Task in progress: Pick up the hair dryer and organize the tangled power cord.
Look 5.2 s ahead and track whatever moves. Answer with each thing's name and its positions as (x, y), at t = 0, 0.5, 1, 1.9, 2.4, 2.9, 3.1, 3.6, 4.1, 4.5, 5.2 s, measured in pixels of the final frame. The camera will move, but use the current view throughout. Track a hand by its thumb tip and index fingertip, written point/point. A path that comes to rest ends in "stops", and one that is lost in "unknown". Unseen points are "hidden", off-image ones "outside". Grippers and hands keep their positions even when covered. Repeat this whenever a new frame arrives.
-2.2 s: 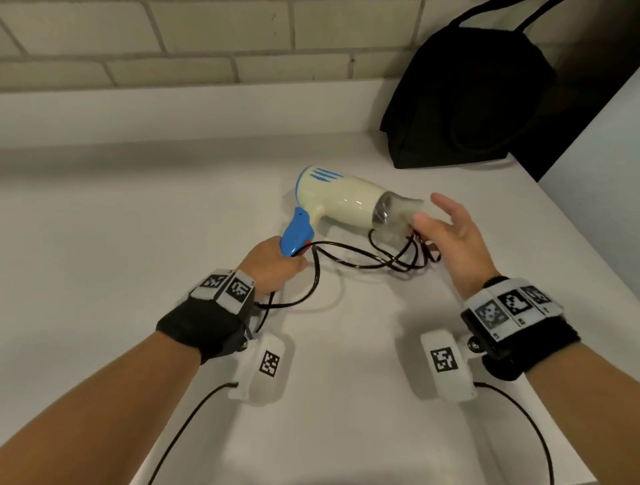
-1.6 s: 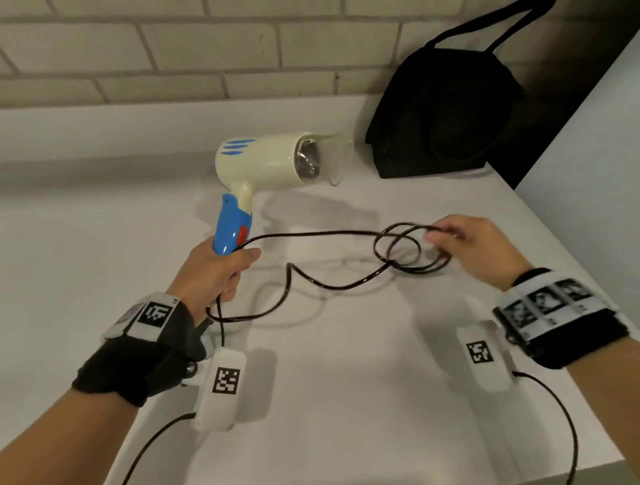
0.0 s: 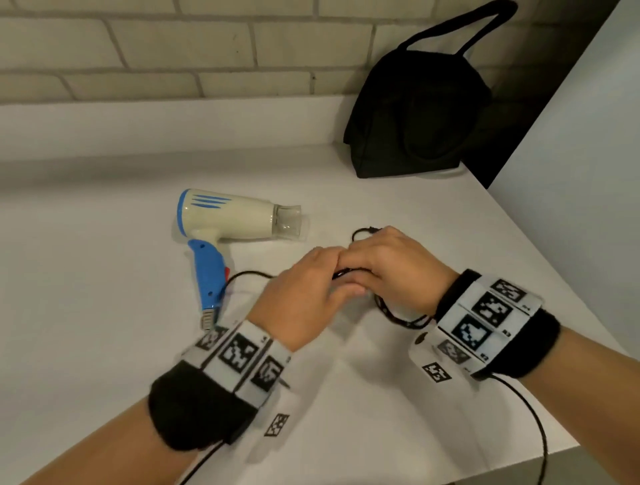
black power cord with plug: (362, 278) (326, 210) (345, 326) (351, 264) (236, 156) (216, 170) (309, 253) (361, 274) (406, 316) (355, 271) (279, 278)
right hand: (333, 274)/(321, 279) (466, 234)/(474, 235) (451, 220)/(453, 211) (339, 240)/(346, 225) (497, 232)/(489, 234) (487, 230)/(476, 240) (424, 235)/(420, 179) (359, 242)/(374, 241) (458, 231)/(451, 197) (337, 252)/(322, 255) (311, 273)/(292, 272)

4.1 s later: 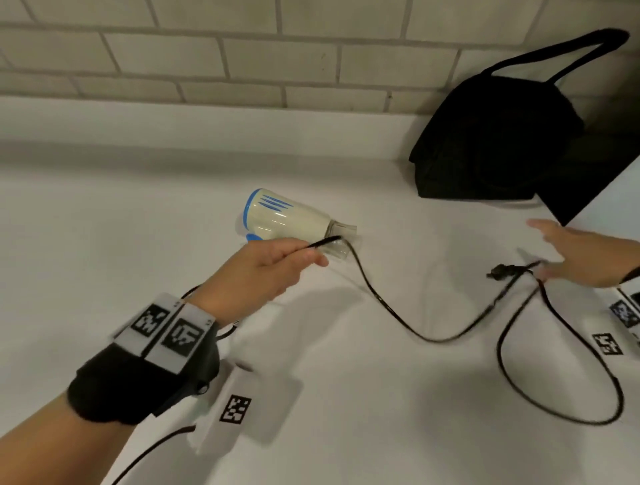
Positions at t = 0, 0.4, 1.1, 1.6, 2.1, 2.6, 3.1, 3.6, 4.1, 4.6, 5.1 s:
black power cord with plug: (460, 335) (413, 282) (337, 277) (325, 312) (338, 303) (346, 289) (345, 280) (325, 245) (339, 247) (361, 307) (333, 268)
left hand: (317, 246)/(329, 266) (396, 250)/(405, 266) (300, 194)/(329, 206) (342, 241)/(352, 211) (344, 260)/(355, 285) (341, 271)/(320, 313) (307, 233)/(310, 269) (260, 207)/(274, 240) (362, 269)/(353, 283) (341, 291)/(312, 319) (307, 238)/(283, 295)
right hand: (525, 265)/(521, 228) (399, 260)/(381, 263) (362, 280)/(344, 276) (330, 316)/(321, 315) (348, 293)/(336, 302) (344, 298)/(335, 286) (332, 242)/(323, 260) (340, 281)/(349, 266) (325, 316)/(330, 320) (441, 277)/(408, 284) (361, 248)/(355, 268)

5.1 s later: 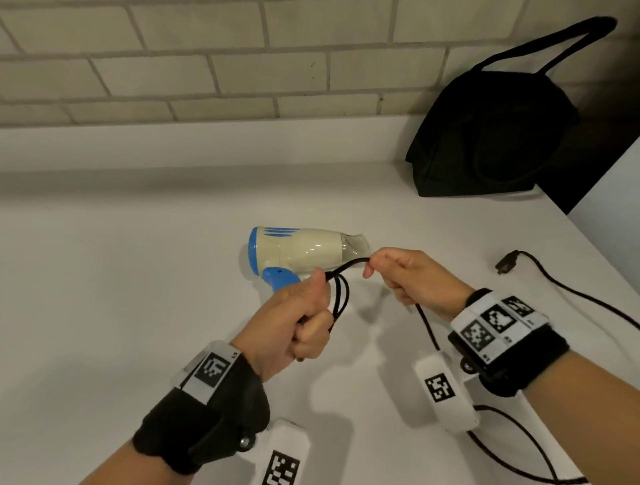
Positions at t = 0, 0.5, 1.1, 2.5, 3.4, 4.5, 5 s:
black power cord with plug: (343, 280) (339, 266) (375, 322) (310, 272) (361, 299) (333, 281) (351, 257)
left hand: (317, 255)/(296, 313) (364, 274)/(379, 294) (377, 288)/(362, 338) (276, 241)/(263, 284) (393, 302)/(360, 334) (290, 236)/(288, 285) (380, 246)/(374, 285)
right hand: (368, 256)/(364, 277) (335, 344)/(324, 335) (372, 328)/(378, 308) (434, 284)/(412, 276) (373, 303)/(360, 264) (395, 295)/(398, 293) (357, 334)/(365, 351)

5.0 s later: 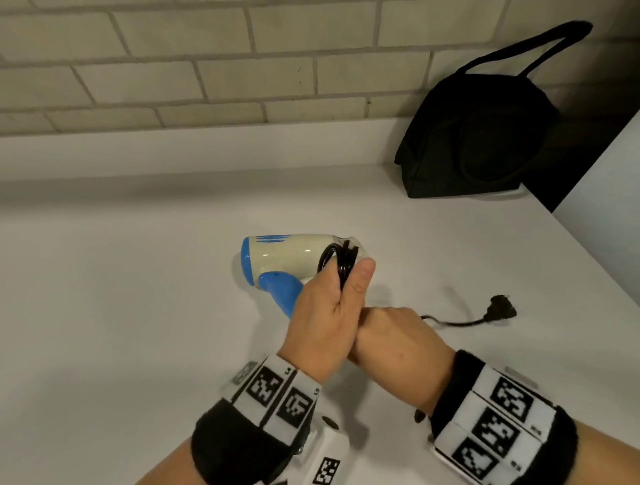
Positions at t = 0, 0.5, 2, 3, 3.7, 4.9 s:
black power cord with plug: (341, 261) (367, 307) (323, 274) (314, 279) (355, 352) (344, 333)
left hand: (369, 250)/(364, 289) (377, 282)/(363, 328) (352, 275)/(352, 297) (347, 282)/(343, 299) (377, 366)/(326, 380) (338, 278)/(300, 332)
right hand: (349, 338)/(358, 354) (355, 339)/(386, 320) (344, 338)/(351, 334) (325, 374)/(321, 374) (371, 298)/(345, 313) (336, 307)/(337, 319)

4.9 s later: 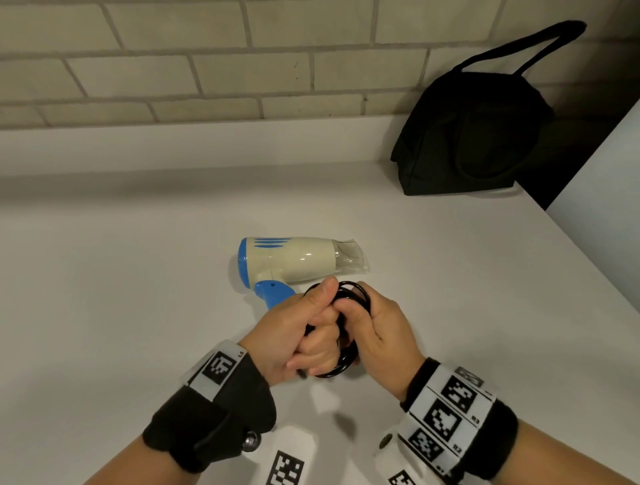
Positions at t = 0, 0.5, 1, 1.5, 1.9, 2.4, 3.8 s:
black power cord with plug: (342, 328) (341, 330) (345, 319) (334, 314) (340, 321) (341, 324) (335, 322)
left hand: (337, 273)/(298, 327) (353, 319)/(303, 349) (351, 292)/(351, 267) (324, 283)/(340, 292) (334, 289)/(343, 303) (341, 292)/(331, 283) (338, 276)/(345, 304)
right hand: (334, 302)/(335, 314) (330, 341)/(323, 319) (346, 316)/(353, 297) (345, 326)/(340, 287) (353, 330)/(349, 290) (346, 329)/(339, 302) (336, 328)/(331, 301)

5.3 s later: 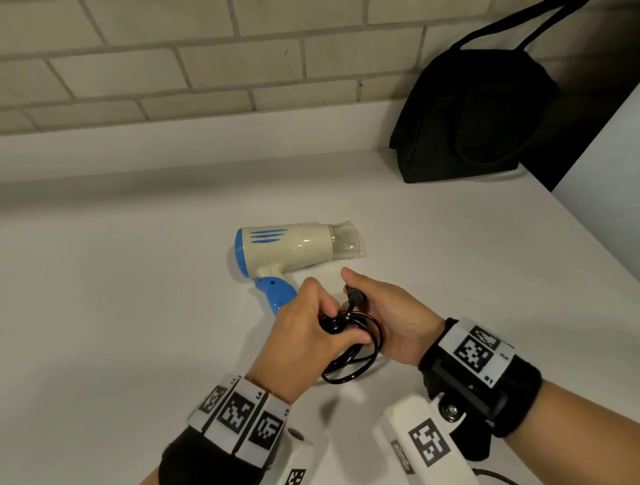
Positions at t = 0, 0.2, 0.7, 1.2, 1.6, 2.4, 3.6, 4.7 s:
black power cord with plug: (351, 340) (356, 346) (342, 321) (342, 330) (332, 325) (344, 304) (345, 294) (344, 288)
left hand: (373, 330)/(335, 314) (383, 344)/(379, 292) (351, 300)/(344, 285) (343, 304)/(331, 282) (341, 305)/(325, 299) (341, 311)/(315, 311) (348, 311)/(347, 325) (331, 278)/(337, 234)
right hand: (337, 268)/(346, 296) (339, 268)/(327, 304) (339, 320)/(343, 290) (341, 329)/(345, 328) (335, 333)/(340, 283) (356, 307)/(349, 292) (330, 285)/(361, 288) (332, 279)/(349, 271)

